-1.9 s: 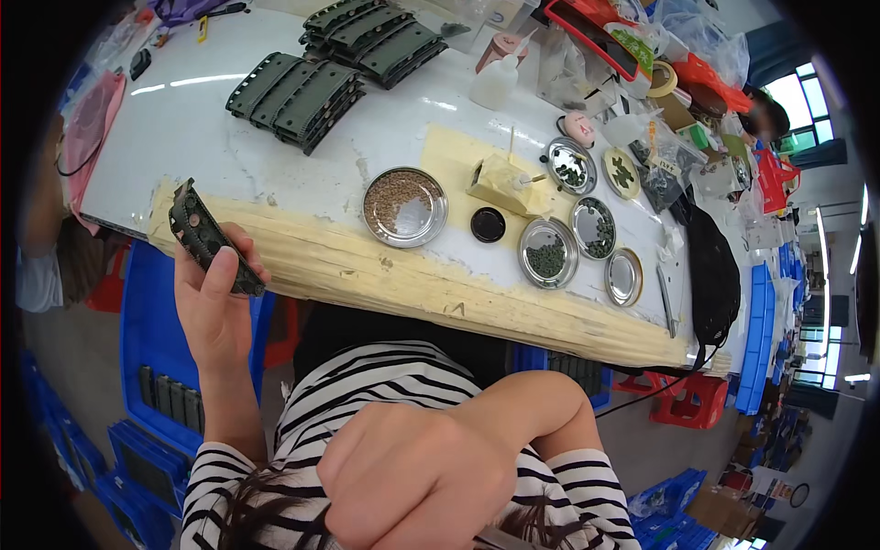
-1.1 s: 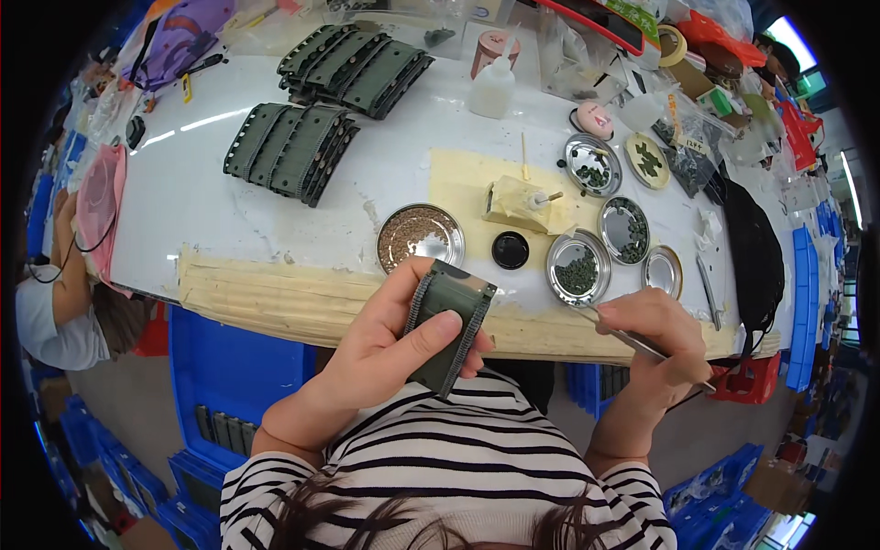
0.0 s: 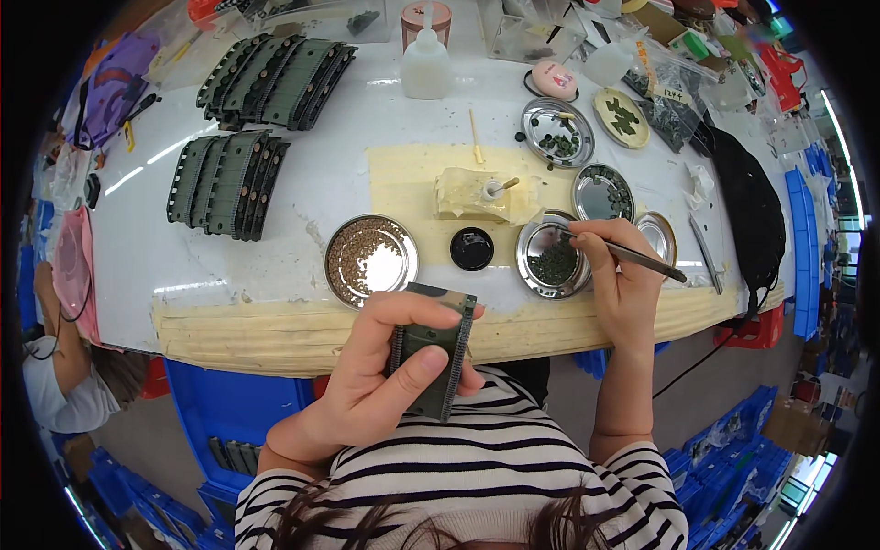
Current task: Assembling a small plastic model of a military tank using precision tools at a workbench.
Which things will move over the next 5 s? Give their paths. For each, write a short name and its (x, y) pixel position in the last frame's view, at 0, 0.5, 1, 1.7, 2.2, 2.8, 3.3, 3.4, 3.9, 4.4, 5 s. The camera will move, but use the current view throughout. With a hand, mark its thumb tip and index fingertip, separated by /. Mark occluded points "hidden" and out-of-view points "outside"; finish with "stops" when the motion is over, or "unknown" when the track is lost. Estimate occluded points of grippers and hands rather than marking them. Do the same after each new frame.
dark green tank model panel: (432, 349) (451, 320) (454, 329) (593, 269) (579, 242) (240, 339) (215, 298) stops
metal tweezers: (616, 250) (607, 324) (606, 368) (711, 327) (730, 307) (714, 77) (725, 87) (741, 103) (826, 280) (745, 308) (663, 377)
clear parts bag with 1244 label: (670, 102) (670, 102) (670, 102) (670, 102) (670, 102) (670, 102) (693, 109) (704, 117) (719, 235) (617, 330) (584, 341)
left hand: (436, 357)/(451, 307) (473, 317)/(486, 314) (460, 315)/(473, 331) (568, 312)/(594, 290) (560, 274)/(570, 258) (210, 296)/(170, 250) (194, 268)/(158, 247) (193, 272)/(166, 249) (506, 429)/(511, 283) (573, 345)/(582, 321) (571, 343)/(574, 314)
right hand: (581, 236)/(580, 228) (559, 318)/(534, 311) (545, 370)/(534, 344) (724, 322)/(687, 276) (756, 295)/(712, 255) (705, 76)/(706, 57) (719, 94)/(731, 95) (728, 104)/(743, 111) (779, 247)/(784, 238) (693, 302)/(705, 299) (642, 363)/(612, 346)

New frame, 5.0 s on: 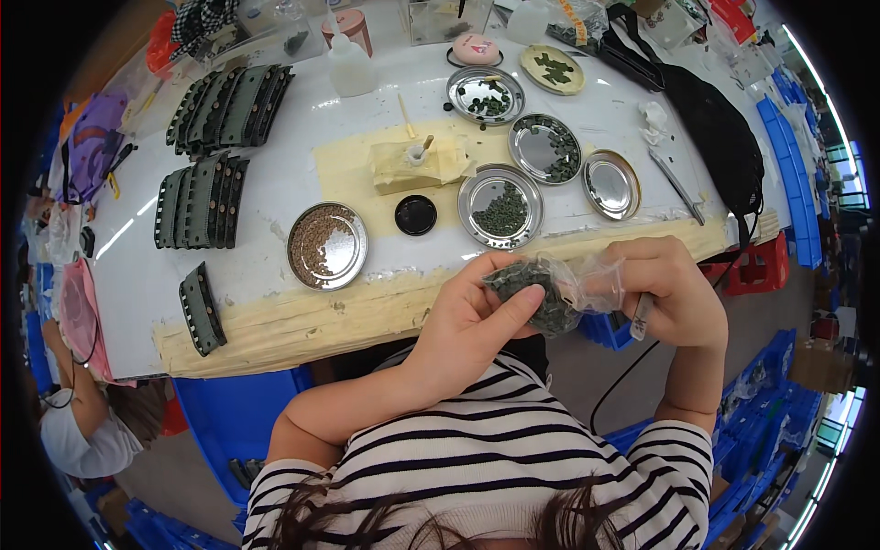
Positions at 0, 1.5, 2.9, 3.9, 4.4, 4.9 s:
metal tweezers: (643, 309) (603, 331) (607, 260) (592, 279) (653, 195) (697, 216)
clear parts bag with 1244 label: (557, 291) (531, 294) (507, 343) (509, 333) (539, 274) (597, 216)
left hand: (533, 290)/(535, 264) (518, 286)/(519, 254) (482, 267)/(509, 289) (497, 272)/(508, 288) (511, 318)/(519, 227) (597, 270)/(571, 175)
right hand: (620, 301)/(576, 285) (562, 292)/(556, 275) (554, 258)/(554, 258) (537, 281)/(523, 268) (631, 190)/(630, 183) (651, 196)/(650, 196)

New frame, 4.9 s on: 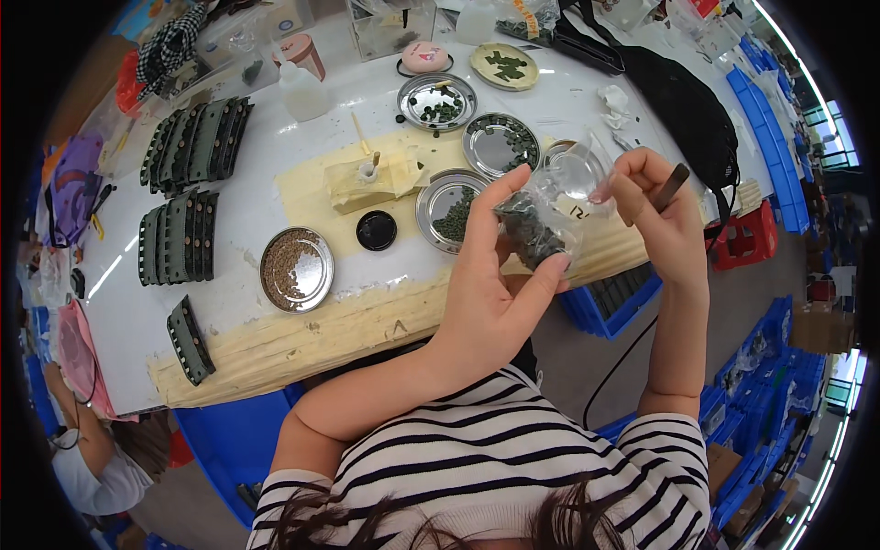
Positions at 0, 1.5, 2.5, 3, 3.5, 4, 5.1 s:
metal tweezers: (663, 195) (683, 140) (671, 128) (660, 132) (670, 149) (667, 158) (672, 150)
clear parts bag with 1244 label: (553, 209) (636, 119) (629, 138) (625, 132) (632, 139) (632, 134) (641, 124)
left hand: (560, 264)/(522, 172) (632, 150)/(634, 138) (602, 174)/(590, 161) (587, 178)/(577, 162) (603, 167)/(586, 146) (578, 198)/(570, 157) (597, 164)/(588, 155)
right hand: (611, 181)/(611, 180) (660, 131)/(644, 106) (640, 116)/(621, 108) (623, 130)/(611, 129) (630, 140)/(613, 141) (640, 135)/(614, 143) (655, 123)/(628, 130)

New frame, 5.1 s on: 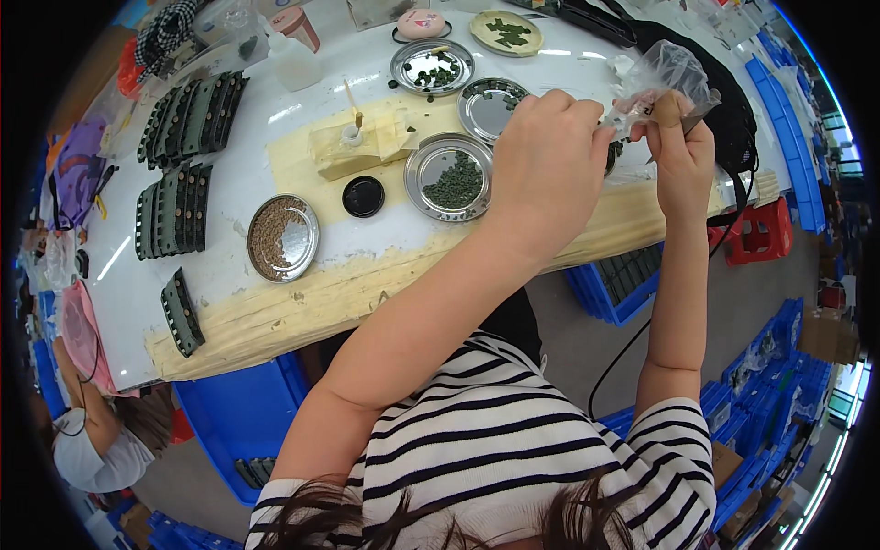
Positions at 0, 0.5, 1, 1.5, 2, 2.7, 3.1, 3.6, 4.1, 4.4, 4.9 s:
metal tweezers: (687, 124) (683, 135) (707, 87) (651, 125) (654, 119) outside outside (767, 167) (650, 272) (711, 282) (741, 162)
clear parts bag with 1244 label: (653, 94) (664, 105) (630, 49) (598, 31) stops
clear parts bag with orange label: outside outside outside outside outside outside outside (663, 197) (601, 248) (624, 247) (605, 216)
left hand: (604, 132)/(595, 123) (600, 125)/(592, 119) (602, 129)/(593, 98) (556, 337)/(571, 323) (493, 377)/(517, 355) (350, 434)/(355, 408) (383, 418)/(386, 400) (507, 250)/(561, 250) (592, 290)/(594, 286) (579, 278)/(591, 255) (529, 239)/(549, 176)
right hand: (669, 94)/(640, 100) (644, 120)/(638, 105) (673, 77)/(677, 75) (625, 152)/(625, 133) (625, 141)/(628, 136) outside outside (711, 141)/(706, 140) (621, 260)/(641, 257) (671, 262)/(680, 271) (671, 144)/(659, 137)

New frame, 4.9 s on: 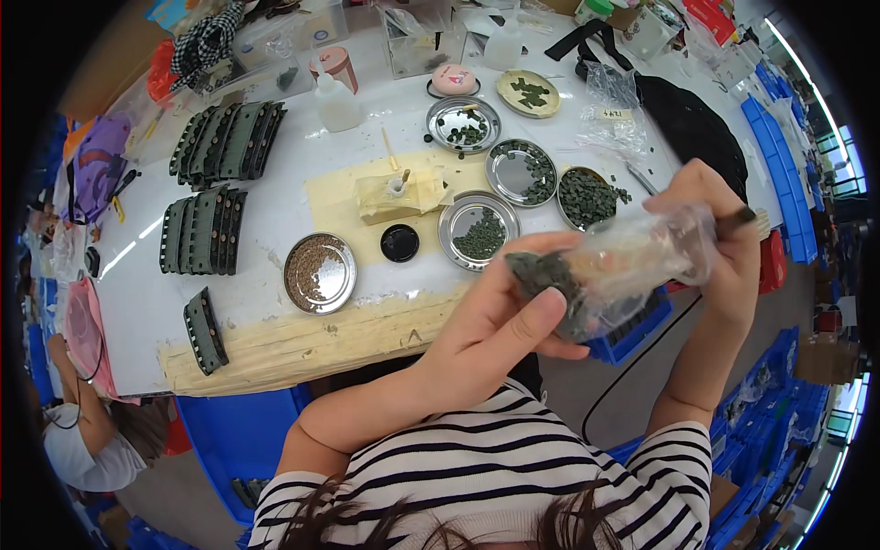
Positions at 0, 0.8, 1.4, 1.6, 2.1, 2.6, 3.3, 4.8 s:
metal tweezers: (726, 224) (574, 108) (571, 129) (573, 129) (587, 114) (579, 115) (589, 105) (566, 112)
clear parts bag with orange label: (612, 271) (497, 148) (540, 141) (565, 116) (551, 141) (551, 135) (543, 95) (578, 65)
left hand: (554, 293)/(568, 237) (502, 190)/(476, 132) (529, 121)/(523, 112) (563, 104)/(556, 103) (593, 91)/(586, 98) (595, 84)/(586, 89) (566, 12)/(540, 56) (329, 322)/(339, 304)
right hand: (669, 212)/(660, 205) (537, 122)/(535, 139) (537, 139)/(538, 152) (540, 138)/(542, 151) (551, 131)/(548, 144) (543, 128)/(540, 141) (552, 114)/(542, 128) (561, 147)/(563, 138)

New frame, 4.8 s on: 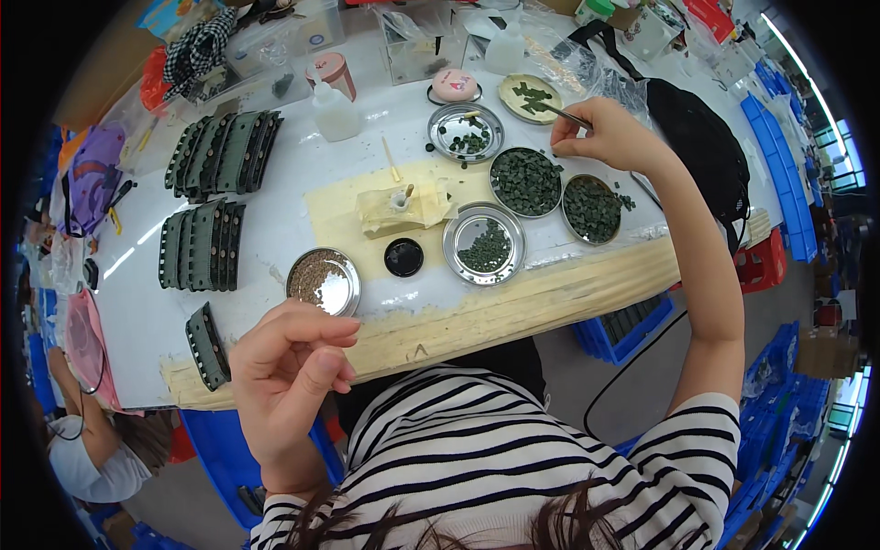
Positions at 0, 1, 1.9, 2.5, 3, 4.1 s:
metal tweezers: (567, 117) (570, 133) (578, 130) (585, 128) (480, 5) (554, 123)
left hand: (336, 346)/(345, 327) (315, 351)/(327, 335) (345, 365)/(354, 346) (341, 366)/(352, 345) (344, 369)/(352, 350) (345, 379)/(354, 359)
right hand: (563, 153)/(564, 144) (575, 147)/(580, 143) (582, 149)/(596, 152) (586, 151)/(601, 155) (471, 23)/(489, 21) (562, 157)/(569, 152)

